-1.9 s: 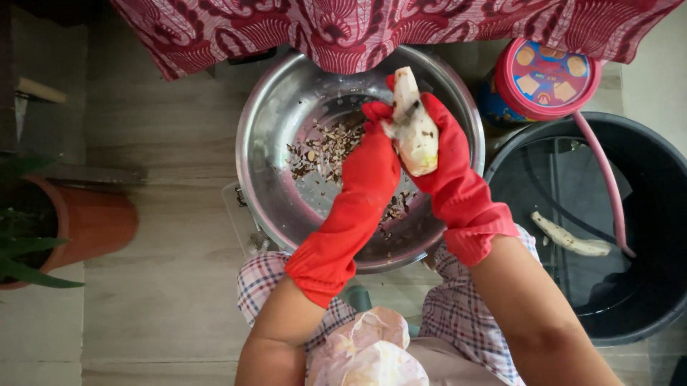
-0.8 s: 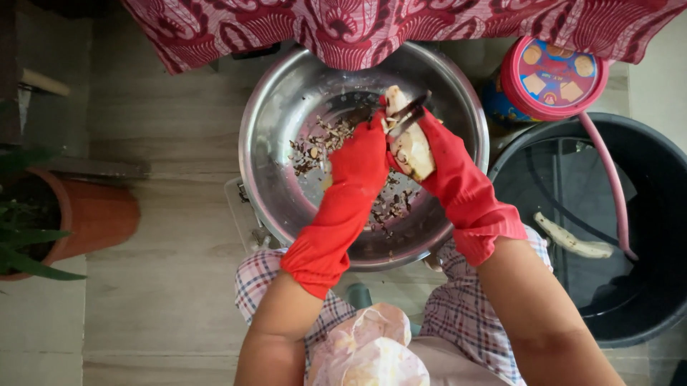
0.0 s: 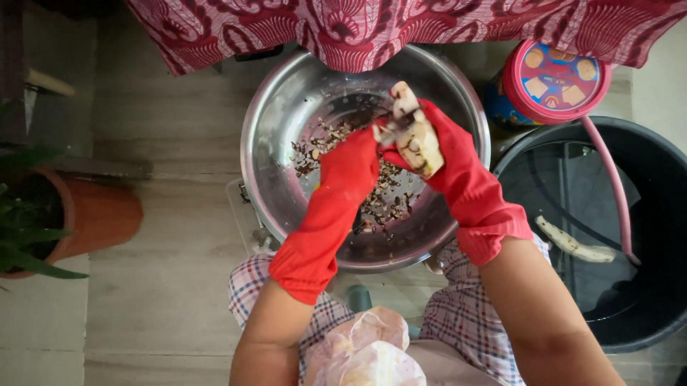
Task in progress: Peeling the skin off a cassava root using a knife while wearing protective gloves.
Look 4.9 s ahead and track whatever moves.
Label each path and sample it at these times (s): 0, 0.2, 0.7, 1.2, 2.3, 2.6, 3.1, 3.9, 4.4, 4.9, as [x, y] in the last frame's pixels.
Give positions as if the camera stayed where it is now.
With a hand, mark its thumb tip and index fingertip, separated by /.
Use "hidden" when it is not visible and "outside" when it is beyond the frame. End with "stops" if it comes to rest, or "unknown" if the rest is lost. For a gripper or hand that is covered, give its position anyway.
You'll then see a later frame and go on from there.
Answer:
thick tapered cassava root: [415, 131] [414, 139] [412, 146] [419, 139] [420, 147] [425, 149] [420, 153] [424, 153] [413, 156] [396, 156]
yellow-handled knife: [386, 133] [389, 129] [385, 126] [391, 122] [376, 130] [391, 141] [387, 139] [388, 139] [359, 125] [346, 129]
left hand: [363, 156]/[380, 135] [379, 152]/[384, 129] [379, 133]/[377, 129] [389, 128]/[393, 134] [388, 135]/[385, 89] [395, 154]/[390, 93] [393, 154]/[389, 95] [393, 150]/[385, 90] [368, 119]/[376, 100] [363, 116]/[363, 109]
right hand: [425, 107]/[392, 117] [425, 111]/[392, 119] [421, 120]/[388, 128] [417, 112]/[398, 124] [423, 129]/[390, 136] [429, 124]/[390, 141] [427, 124]/[389, 152] [425, 126]/[390, 148] [412, 129]/[377, 147] [401, 128]/[374, 137]

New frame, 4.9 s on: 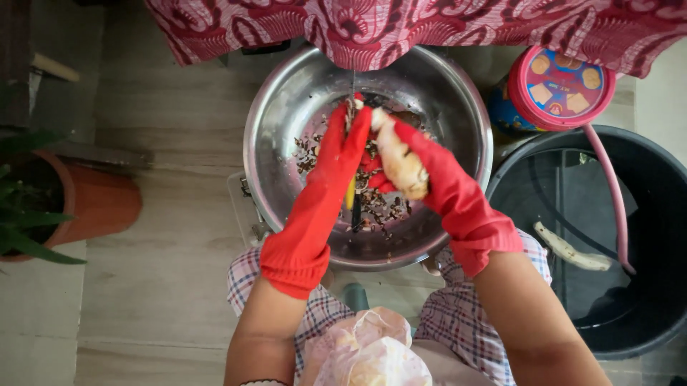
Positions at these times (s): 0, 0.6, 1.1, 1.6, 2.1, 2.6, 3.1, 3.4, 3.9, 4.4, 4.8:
thick tapered cassava root: [399, 155] [424, 151] [418, 145] [422, 144] [426, 134] [424, 133] [425, 129] [417, 142] [434, 130] [430, 123] [439, 128]
yellow-handled knife: [351, 127] [395, 143] [386, 114] [379, 113] [409, 158] [406, 158] [408, 153] [404, 133] [415, 153] [413, 158] [422, 175]
left hand: [370, 114]/[369, 108] [399, 165]/[394, 105] [396, 132]/[391, 88] [391, 120]/[385, 80] [412, 180]/[409, 124] [409, 179]/[405, 125] [411, 170]/[405, 124] [416, 149]/[402, 109] [418, 166]/[415, 126] [422, 163]/[414, 112] [421, 191]/[416, 129]
right hand: [406, 128]/[378, 137] [436, 114]/[403, 132] [425, 117]/[391, 141] [432, 123]/[405, 127] [436, 96]/[406, 112] [439, 98]/[425, 117] [435, 94]/[424, 105] [421, 101]/[423, 108] [456, 103]/[431, 87] [452, 97]/[434, 86] [453, 94]/[430, 85]

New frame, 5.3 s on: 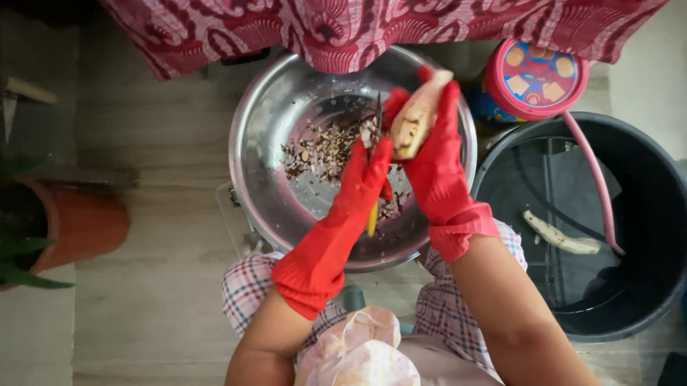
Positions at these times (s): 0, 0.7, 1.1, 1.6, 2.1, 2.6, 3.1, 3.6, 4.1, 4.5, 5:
thick tapered cassava root: [416, 116] [403, 162] [425, 156] [410, 163] [408, 171] [409, 172] [410, 171] [409, 172] [402, 173] [396, 163] [386, 155]
yellow-handled knife: [377, 139] [376, 139] [406, 167] [399, 164] [388, 159] [389, 163] [387, 157] [386, 159] [380, 157] [382, 161] [377, 164]
left hand: [382, 143]/[375, 138] [383, 140]/[377, 111] [411, 187]/[394, 134] [412, 178]/[388, 123] [404, 179]/[385, 123] [409, 177]/[392, 127] [397, 174]/[389, 125] [400, 178]/[391, 127] [401, 170]/[393, 125] [400, 180]/[385, 127] [391, 177]/[383, 136]
right hand: [420, 106]/[395, 115] [419, 119]/[380, 133] [448, 134]/[424, 129] [435, 127]/[402, 128] [430, 150]/[413, 138] [421, 144]/[410, 133] [417, 137]/[410, 128] [407, 135]/[406, 125] [393, 164]/[403, 134] [403, 149]/[397, 133] [397, 147]/[385, 128]

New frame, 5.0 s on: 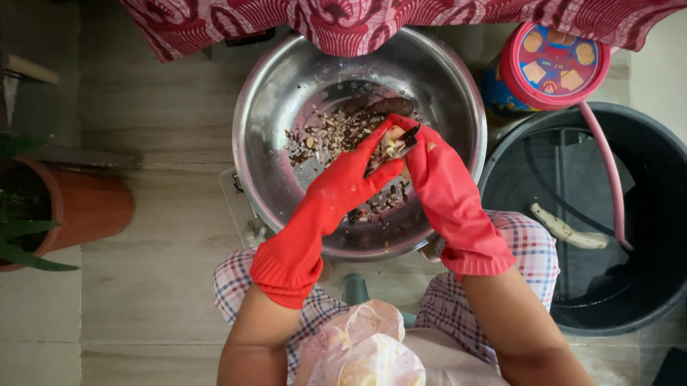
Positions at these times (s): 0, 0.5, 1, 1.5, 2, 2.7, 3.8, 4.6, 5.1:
thick tapered cassava root: [396, 143] [409, 150] [421, 146] [412, 146] [392, 150] [397, 155] [397, 144] stops
yellow-handled knife: [386, 152] [393, 158] [407, 159] [402, 157] [355, 148] [373, 134] [381, 153] [370, 144] [375, 145]
left hand: [401, 166]/[393, 123] [408, 164]/[389, 122] [412, 178]/[396, 127] [413, 171]/[389, 119] [364, 124]/[373, 112] [390, 148]/[382, 114] [398, 169]/[381, 119] [385, 150]/[379, 117] [386, 153]/[380, 113]
right hand: [408, 135]/[396, 115] [415, 113]/[397, 90] [452, 106]/[420, 101] [422, 104]/[405, 117] [374, 154]/[397, 116] [379, 184]/[396, 137] [392, 162]/[400, 123] [397, 164]/[403, 127] [378, 179]/[396, 128]

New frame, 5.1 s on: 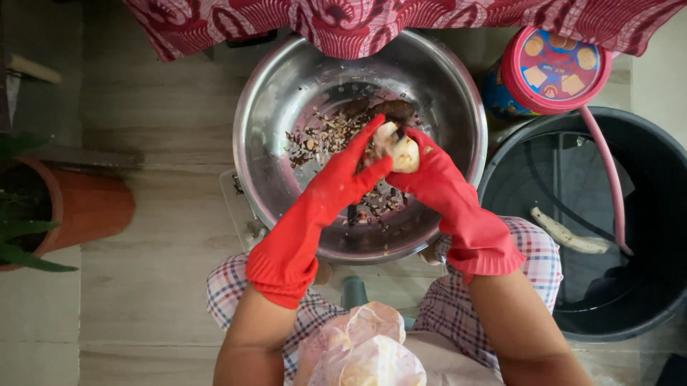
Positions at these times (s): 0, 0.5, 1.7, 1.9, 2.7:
thick tapered cassava root: [400, 150] [407, 144] [434, 148] [432, 149] [435, 143]
yellow-handled knife: [378, 150] [382, 151] [414, 175] [413, 172] [411, 180]
left hand: [389, 159]/[383, 118] [395, 158]/[387, 111] [412, 190]/[413, 141] stops
right hand: [381, 184]/[399, 133] [386, 186]/[397, 137] [434, 113]/[421, 107] [445, 112]/[424, 101] [451, 107]/[424, 95]

